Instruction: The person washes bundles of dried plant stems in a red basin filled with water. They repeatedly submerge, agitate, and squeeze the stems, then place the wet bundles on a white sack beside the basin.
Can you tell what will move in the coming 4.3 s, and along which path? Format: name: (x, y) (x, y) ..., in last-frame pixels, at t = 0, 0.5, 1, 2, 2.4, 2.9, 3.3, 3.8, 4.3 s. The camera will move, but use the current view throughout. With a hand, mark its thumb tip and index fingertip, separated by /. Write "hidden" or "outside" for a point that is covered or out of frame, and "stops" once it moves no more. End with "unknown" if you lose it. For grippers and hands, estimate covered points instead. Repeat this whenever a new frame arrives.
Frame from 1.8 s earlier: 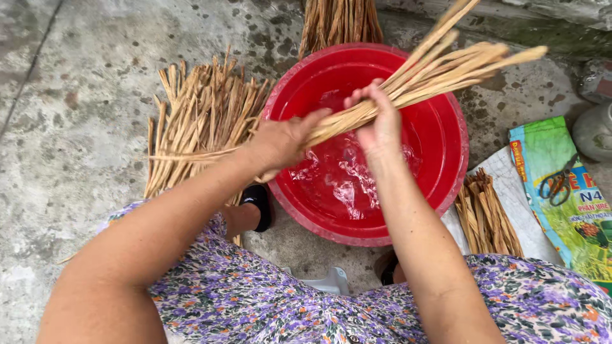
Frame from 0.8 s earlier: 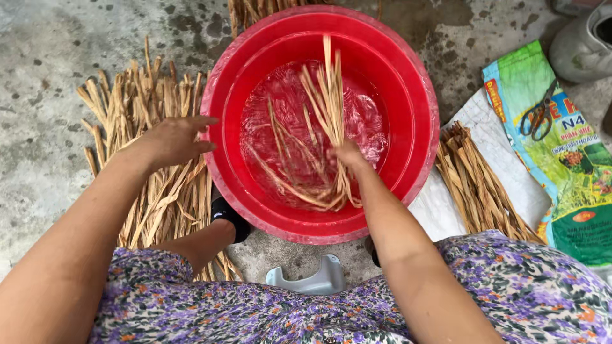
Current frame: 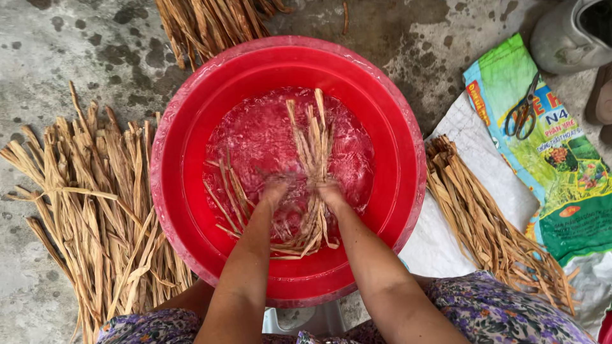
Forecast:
bundle of dried plant stems: (316, 186) (303, 174) (300, 156) (298, 161) (298, 164) (314, 174) (273, 162) (275, 156) (297, 181)
left hand: (299, 172)/(293, 177) (293, 136)/(277, 137) (304, 126)/(306, 126) (291, 126)/(290, 131) (285, 123)/(304, 122) (301, 140)/(293, 144) (273, 128)/(291, 130) (266, 124)/(292, 128) (305, 145)/(295, 146)
right hand: (307, 181)/(321, 177) (310, 156)/(326, 152) (290, 139)/(301, 129) (310, 127)/(325, 111) (309, 125)/(322, 114) (324, 138)/(327, 142) (273, 144)/(274, 135) (279, 146)/(287, 133) (290, 183)/(298, 176)

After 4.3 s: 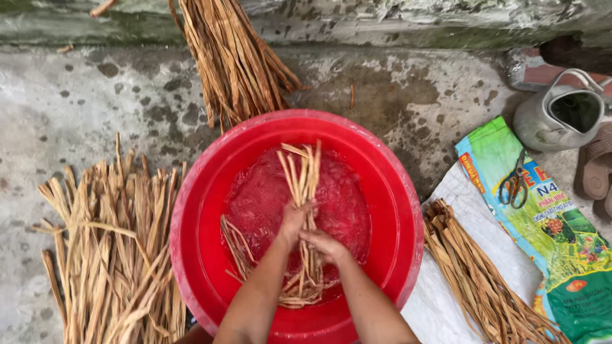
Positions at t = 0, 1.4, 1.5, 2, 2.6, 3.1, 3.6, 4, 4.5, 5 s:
bundle of dried plant stems: (306, 225) (320, 215) (321, 212) (306, 185) (276, 188) (280, 186) (272, 189) (261, 197) (290, 197) (290, 197)
left hand: (317, 192)/(307, 191) (337, 212)/(325, 215) (336, 205)/(326, 210) (325, 175)/(317, 167) (283, 196)/(306, 194) (289, 193)/(311, 186) (292, 186)/(291, 194) (278, 195)/(275, 196) (308, 207)/(319, 206) (307, 204)/(315, 206)
right hand: (300, 225)/(307, 219) (325, 197)/(326, 197) (332, 194)/(317, 200) (290, 221)/(291, 222) (276, 206)/(289, 186) (282, 195)/(292, 189) (295, 218)/(302, 213) (328, 200)/(326, 205) (313, 190)/(319, 179) (320, 199)/(321, 202)

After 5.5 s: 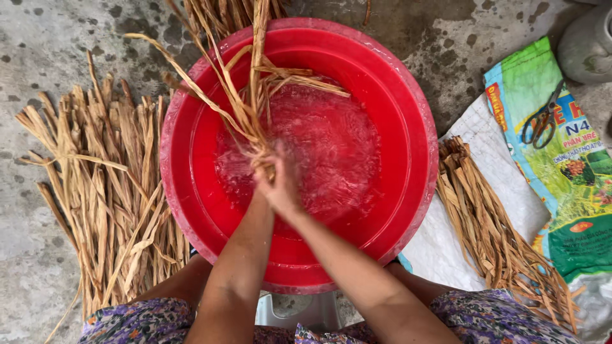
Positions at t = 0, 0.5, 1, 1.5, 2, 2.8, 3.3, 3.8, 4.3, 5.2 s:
bundle of dried plant stems: (258, 143) (270, 143) (273, 136) (270, 151) (290, 158) (285, 154) (296, 149) (330, 168) (298, 143) (288, 162)
left hand: (291, 147)/(300, 145) (297, 154)/(300, 149) (263, 164)/(267, 149) (291, 160)/(289, 159) (301, 179)/(304, 184) (265, 125)/(283, 132) (283, 131)/(295, 129) (290, 139)/(292, 137) (287, 124)/(299, 118) (271, 153)/(294, 150)
right hand: (283, 153)/(291, 143) (290, 156)/(291, 139) (281, 155)/(278, 138) (306, 135)/(299, 138) (327, 156)/(325, 157) (269, 136)/(278, 112) (289, 139)/(285, 127) (346, 124)/(355, 105) (291, 126)/(299, 110) (282, 157)/(288, 149)

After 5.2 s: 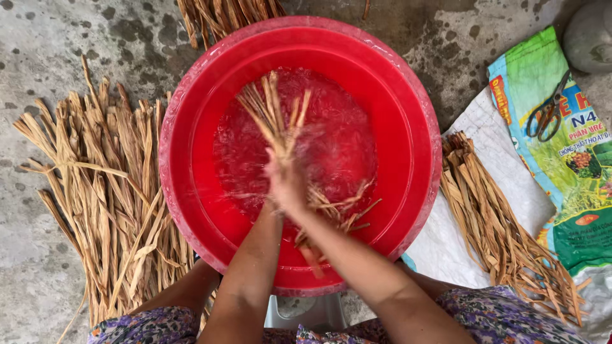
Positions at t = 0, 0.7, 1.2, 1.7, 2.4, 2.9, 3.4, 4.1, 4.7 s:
bundle of dried plant stems: (287, 162) (307, 169) (322, 167) (317, 180) (417, 75) (454, 311) (395, 282) (376, 275) (458, 274)
left hand: (269, 154)/(292, 150) (318, 173)/(309, 172) (333, 178)/(319, 163) (308, 197)/(298, 187) (294, 172)/(276, 143) outside/(388, 149) (393, 296)/(412, 202) (358, 219)/(325, 182) (237, 190)/(263, 139)
right hand: (280, 158)/(286, 149) (326, 129)/(329, 127) (310, 129)/(311, 121) (312, 152)/(323, 150) unknown

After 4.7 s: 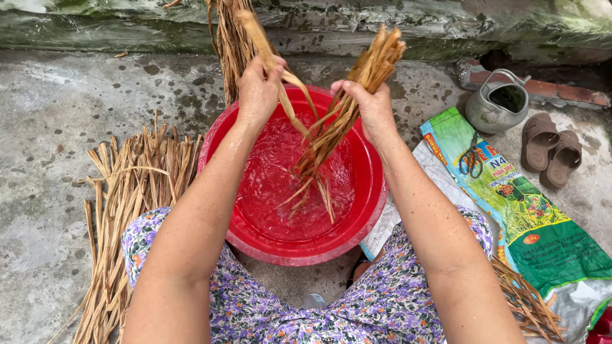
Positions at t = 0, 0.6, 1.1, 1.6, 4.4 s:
bundle of dried plant stems: (342, 117) (331, 126) (326, 112) (341, 98) outside
left hand: (290, 72)/(293, 71) (305, 86)/(309, 85) (343, 85)/(340, 54) (291, 137)/(283, 125) (216, 126)/(209, 108)
right hand: (344, 87)/(341, 78) (325, 102)/(324, 93) (316, 103)/(318, 83) (355, 80)/(358, 76) (568, 203)/(585, 199)

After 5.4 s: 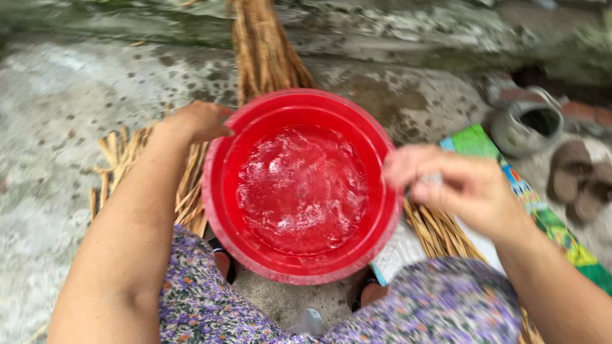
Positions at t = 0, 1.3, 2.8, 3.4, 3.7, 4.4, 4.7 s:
bundle of dried plant stems: hidden (166, 209) (180, 69) (335, 204) (325, 207) stops
left hand: (229, 137)/(232, 112) (192, 216)/(164, 199) (217, 48)/(211, 52) (294, 160)/(288, 153) (210, 134)/(206, 128) (223, 129)/(224, 124) (186, 174)/(188, 173)
right hand: (414, 193)/(401, 185) (215, 194)/(221, 203) (268, 111)/(256, 88) (329, 190)/(337, 193) (316, 196)/(329, 183) (317, 194)/(325, 189) (317, 189)/(319, 192)

